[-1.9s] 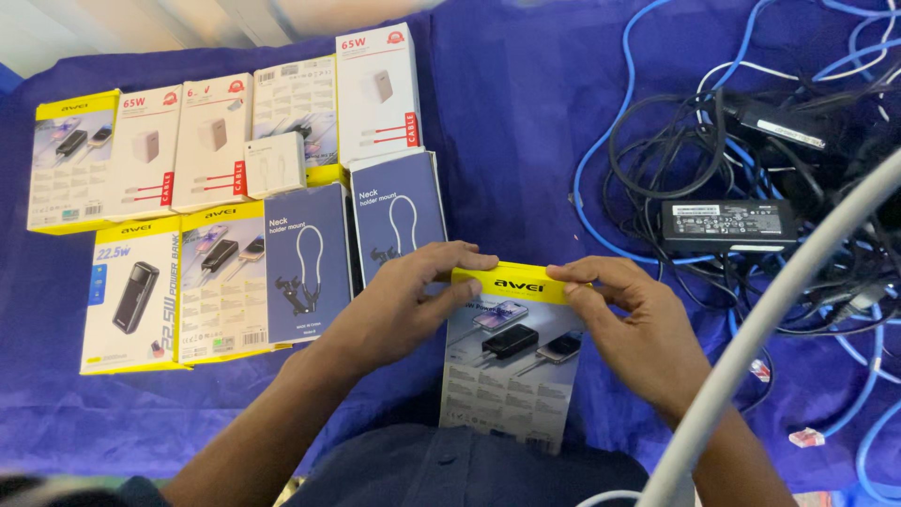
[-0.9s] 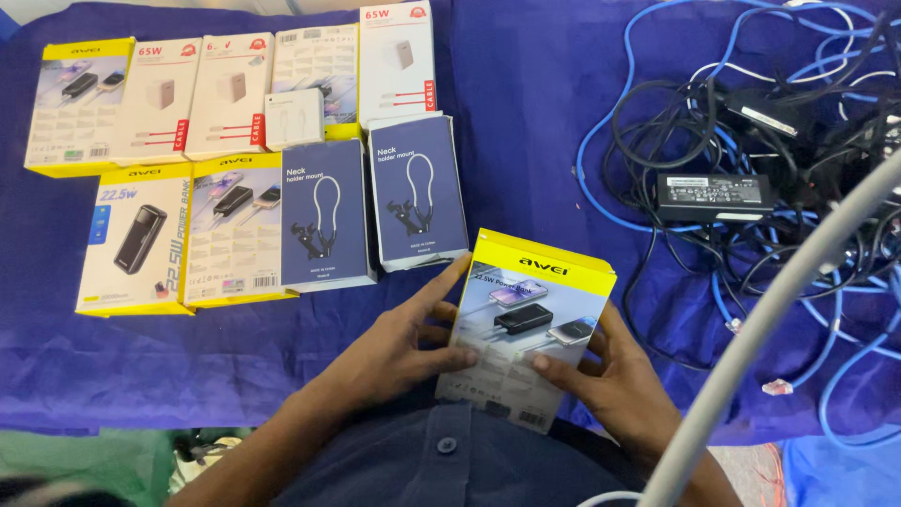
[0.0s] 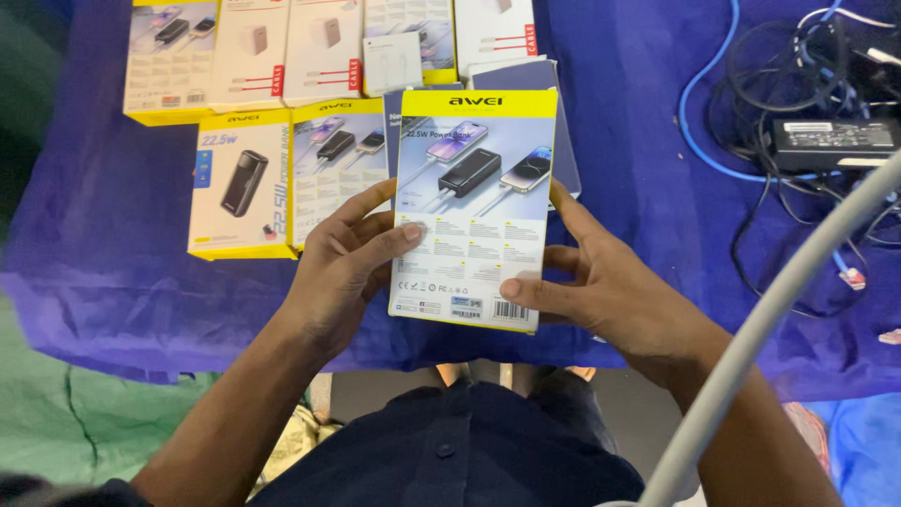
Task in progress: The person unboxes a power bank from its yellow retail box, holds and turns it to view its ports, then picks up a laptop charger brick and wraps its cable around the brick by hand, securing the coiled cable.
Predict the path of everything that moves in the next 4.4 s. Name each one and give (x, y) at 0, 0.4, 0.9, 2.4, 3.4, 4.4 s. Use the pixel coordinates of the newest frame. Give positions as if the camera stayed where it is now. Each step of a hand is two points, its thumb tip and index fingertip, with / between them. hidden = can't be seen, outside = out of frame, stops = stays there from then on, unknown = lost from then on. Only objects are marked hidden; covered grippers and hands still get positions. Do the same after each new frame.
yellow Awei power bank box: (472, 208) (395, 196) (325, 213) (106, 191) (147, 184) (112, 189)
yellow Awei power bank box: (241, 183) (241, 183) (241, 183) (241, 183) (241, 183) (199, 185)
left hand: (415, 232)/(408, 185) (315, 226)/(331, 193) (264, 287)/(301, 264) (26, 236)/(67, 224) (75, 216)/(90, 203) (148, 233)/(135, 197)
right hand: (507, 292)/(533, 183) (415, 278)/(441, 168) (325, 296)/(359, 201) (77, 275)/(111, 188) (121, 250)/(127, 216) (165, 244)/(216, 214)

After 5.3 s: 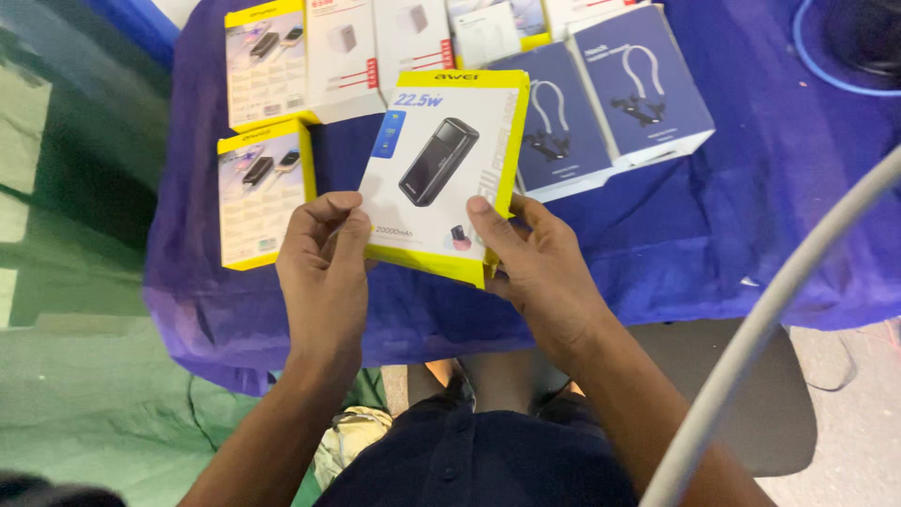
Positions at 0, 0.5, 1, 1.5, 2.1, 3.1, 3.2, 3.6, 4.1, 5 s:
yellow Awei power bank box: (443, 169) (757, 175) outside outside outside outside outside outside outside outside
left hand: (359, 218)/(356, 206) (688, 241)/(664, 198) (864, 203)/(808, 149) (739, 151)/(714, 107) (796, 131)/(771, 74) outside outside outside/(826, 53) (838, 27)/(787, 46) outside/(807, 27)
right hand: (478, 206)/(472, 203) (788, 248)/(768, 206) outside outside outside outside outside outside outside outside

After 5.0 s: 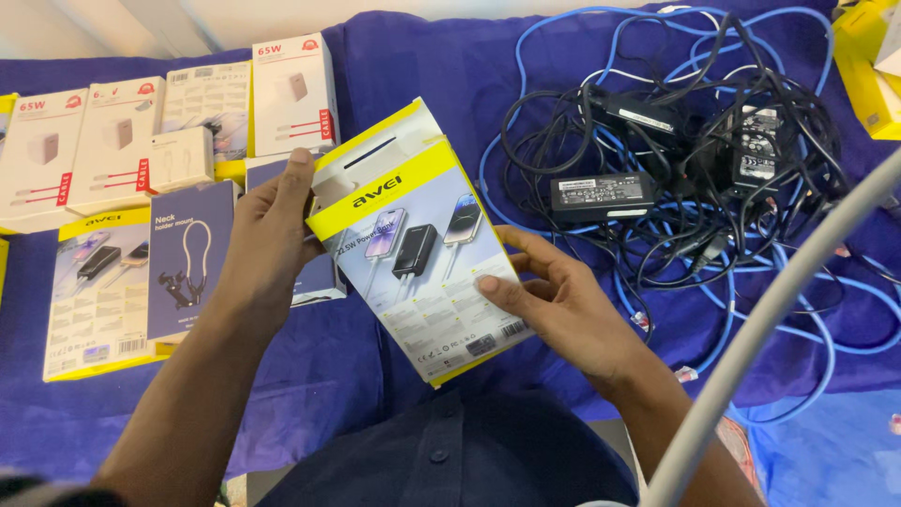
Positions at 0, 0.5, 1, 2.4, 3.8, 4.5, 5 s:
yellow Awei power bank box: (420, 256) (430, 270) (443, 281) (445, 290) (445, 300) stops
black laptop charger brick with cable: (601, 196) (601, 196) (601, 196) (592, 188) (624, 127) (855, 104) (874, 116)
left hand: (299, 153)/(349, 182) (301, 179)/(349, 206) (396, 256)/(370, 233) (408, 287)/(398, 259) (445, 189)/(488, 166) (418, 201)/(439, 206) (429, 246)/(404, 214)
right hand: (483, 283)/(477, 236) (483, 289)/(481, 251) (485, 281)/(479, 272) (565, 215)/(573, 157) (565, 60)/(537, 85) (889, 95)/(836, 96) unknown

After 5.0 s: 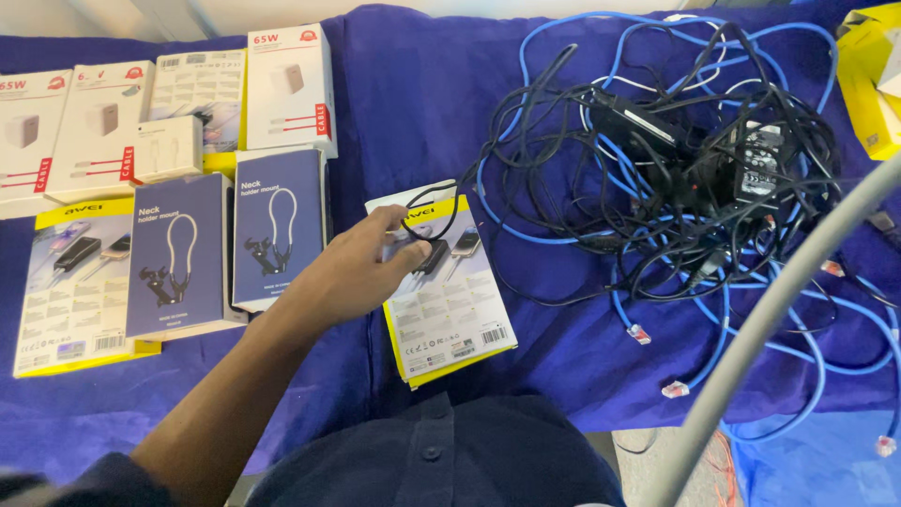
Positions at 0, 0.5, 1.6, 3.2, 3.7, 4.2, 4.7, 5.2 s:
black laptop charger brick with cable: (863, 132) (897, 155) (821, 88) (618, 83) (465, 203) (670, 15) (668, 77) (614, 133)
left hand: (420, 250)/(395, 217) (498, 216)/(455, 127) (393, 169)/(363, 175) unknown

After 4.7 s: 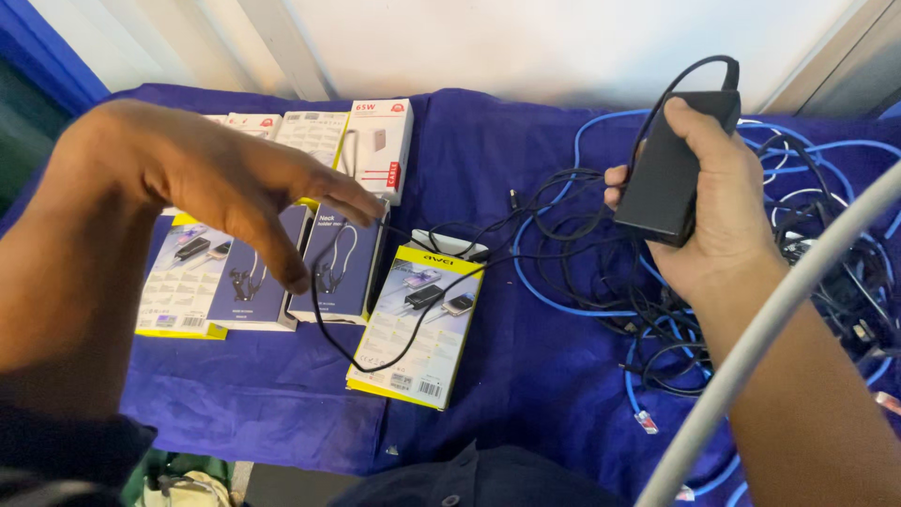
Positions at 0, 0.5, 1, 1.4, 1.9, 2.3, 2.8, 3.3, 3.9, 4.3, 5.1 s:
black laptop charger brick with cable: (676, 166) (627, 210) (588, 270) (606, 268) (692, 160) (611, 228) (552, 208) (545, 139) (559, 139) (563, 141) (555, 165)
left hand: (299, 283)/(376, 215) (491, 272)/(477, 254) (504, 274)/(492, 261) (510, 185)/(494, 203) outside (375, 99)/(384, 90) (479, 86)/(492, 101) (468, 51)/(470, 77) (480, 56)/(485, 94) (514, 120)/(506, 160) (489, 157)/(490, 187)
right hand: (677, 99)/(662, 117) (603, 175)/(611, 173) (553, 249)/(569, 245) (569, 239)/(583, 237) (646, 128)/(668, 111) (568, 196)/(574, 169) (512, 165)/(513, 151) (509, 170)/(565, 75) (555, 106)/(545, 89) (598, 88)/(552, 116) (570, 114)/(532, 151)

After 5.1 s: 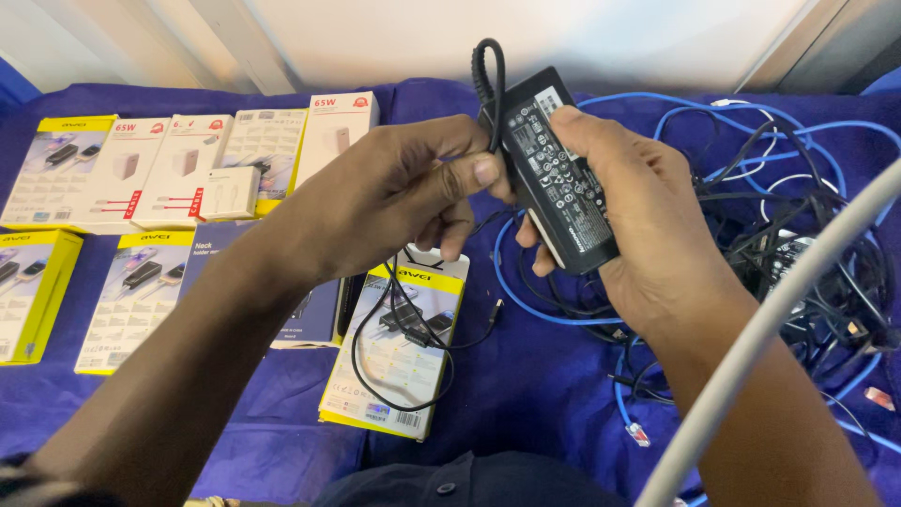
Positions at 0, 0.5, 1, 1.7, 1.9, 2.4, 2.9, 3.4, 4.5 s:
black laptop charger brick with cable: (555, 172) (554, 192) (554, 227) (561, 211) (575, 208) (561, 224) (560, 202) (557, 149) (567, 133)
left hand: (484, 168)/(485, 198) (487, 210)/(478, 247) (469, 263)/(447, 272) (445, 189)/(449, 201) (454, 172)/(457, 171) (478, 157)/(464, 172) (514, 128)/(500, 129) (511, 119)/(503, 121) (428, 134)/(413, 190)
right hand: (570, 117)/(529, 156) (577, 122)/(523, 191) (544, 170)/(519, 241) (545, 160)/(521, 213) (532, 167)/(508, 207) (506, 214)/(507, 217) (497, 196)/(535, 179) (548, 105)/(544, 124) (613, 57)/(539, 103)

